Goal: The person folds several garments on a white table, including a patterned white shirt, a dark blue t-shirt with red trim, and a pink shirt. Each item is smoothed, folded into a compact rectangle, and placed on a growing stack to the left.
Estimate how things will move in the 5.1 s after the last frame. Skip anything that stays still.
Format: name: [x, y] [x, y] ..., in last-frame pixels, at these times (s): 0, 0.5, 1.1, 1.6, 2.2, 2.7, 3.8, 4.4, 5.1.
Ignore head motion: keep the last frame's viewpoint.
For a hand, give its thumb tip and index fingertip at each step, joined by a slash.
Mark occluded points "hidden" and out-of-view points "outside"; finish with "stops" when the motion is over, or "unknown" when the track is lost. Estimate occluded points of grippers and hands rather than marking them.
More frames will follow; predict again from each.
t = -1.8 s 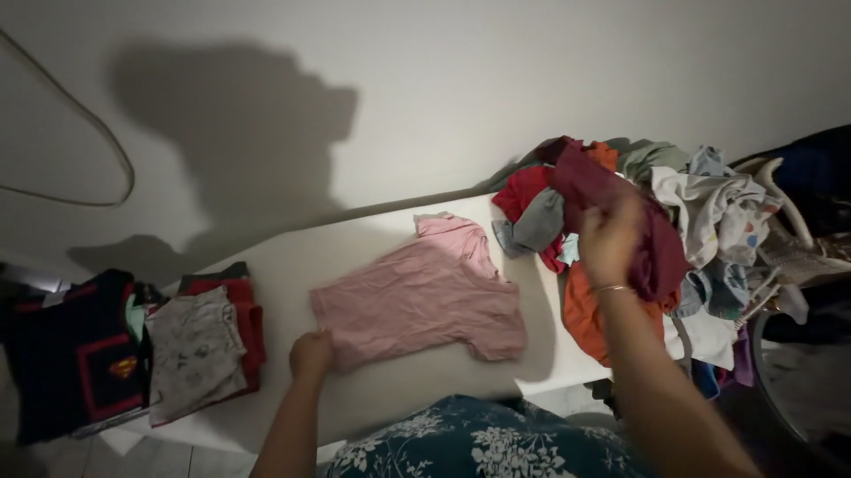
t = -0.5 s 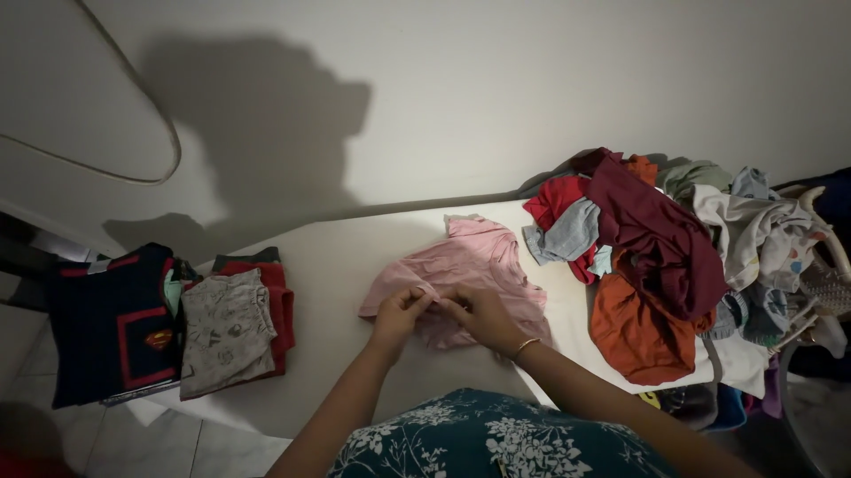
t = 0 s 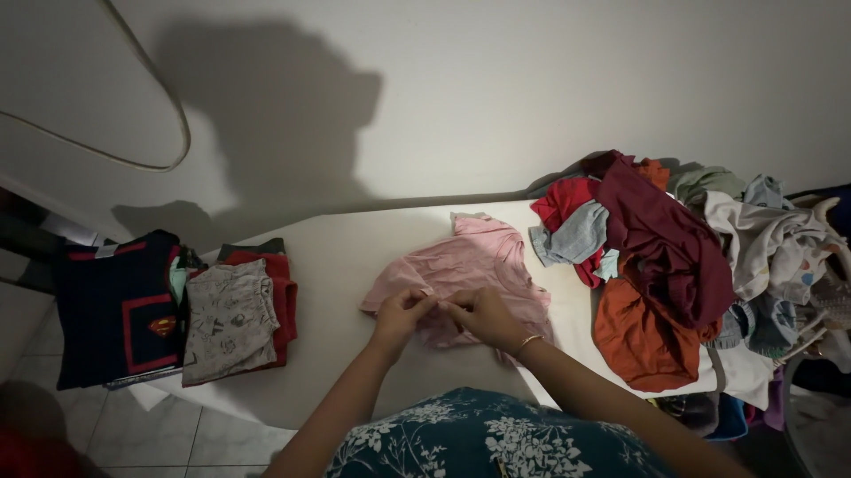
pink t-shirt: [461, 274] [460, 273] [467, 276] [479, 272] [477, 184] [441, 255] [404, 216] [414, 256] [413, 290]
left hand: [432, 297]/[431, 301] [432, 299]/[427, 301] [431, 306]/[435, 301] [415, 269]/[408, 258] [409, 224]/[409, 191] [458, 296]/[455, 300] [409, 216]/[432, 210] [383, 211]/[405, 205] [344, 243]/[349, 241]
right hand: [443, 306]/[447, 317] [442, 313]/[435, 312] [479, 262]/[478, 266] [451, 272]/[441, 271] [553, 187]/[563, 166] [444, 318]/[437, 306] [382, 217]/[367, 200] [429, 210]/[417, 192] [432, 300]/[420, 285]

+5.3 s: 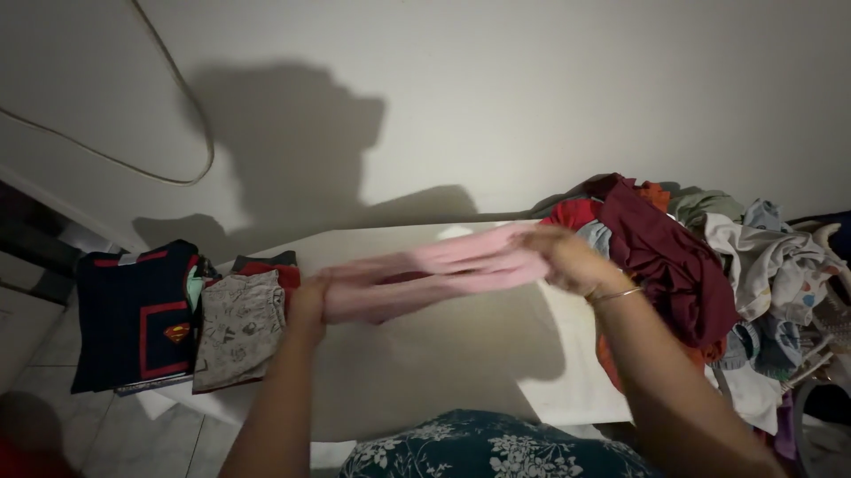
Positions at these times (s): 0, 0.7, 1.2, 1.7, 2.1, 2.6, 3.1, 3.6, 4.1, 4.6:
pink t-shirt: [428, 272] [449, 262] [442, 280] [446, 262] [438, 266] [467, 301] [472, 271] [459, 240] [415, 213] [446, 268]
left hand: [326, 270]/[338, 270] [337, 236]/[338, 230] [405, 342]/[414, 325] [359, 252]/[350, 242] [359, 250]/[351, 237] [448, 261]/[436, 233] [414, 268]/[404, 265] [364, 237]/[366, 226] [293, 197]/[298, 183] [501, 364]/[500, 374]
right hand: [523, 241]/[511, 237] [562, 214]/[556, 205] [499, 317]/[481, 307] [511, 235]/[503, 214] [518, 217]/[524, 204] [475, 241]/[467, 216] [534, 207]/[525, 192] [577, 167]/[580, 168] [507, 103]/[499, 105] [547, 224]/[540, 213]

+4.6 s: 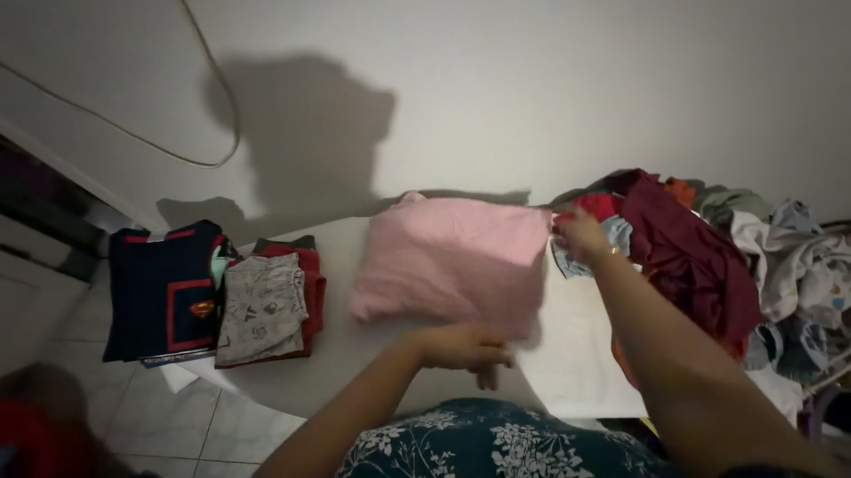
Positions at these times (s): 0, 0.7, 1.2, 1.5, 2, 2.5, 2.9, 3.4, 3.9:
left hand: [505, 359]/[504, 368] [371, 327]/[375, 332] [390, 305]/[395, 312] [395, 300]/[404, 305] [417, 310]/[406, 300] [403, 326]/[406, 316] [404, 351]/[400, 348] [395, 318]/[387, 327] [354, 289]/[361, 292]
right hand: [554, 220]/[548, 209] [508, 324]/[528, 308] [531, 306]/[540, 275] [417, 320]/[422, 300] [417, 303]/[413, 303] [442, 305]/[436, 289] [449, 364]/[433, 357] [560, 312]/[567, 313] [571, 260]/[573, 260]

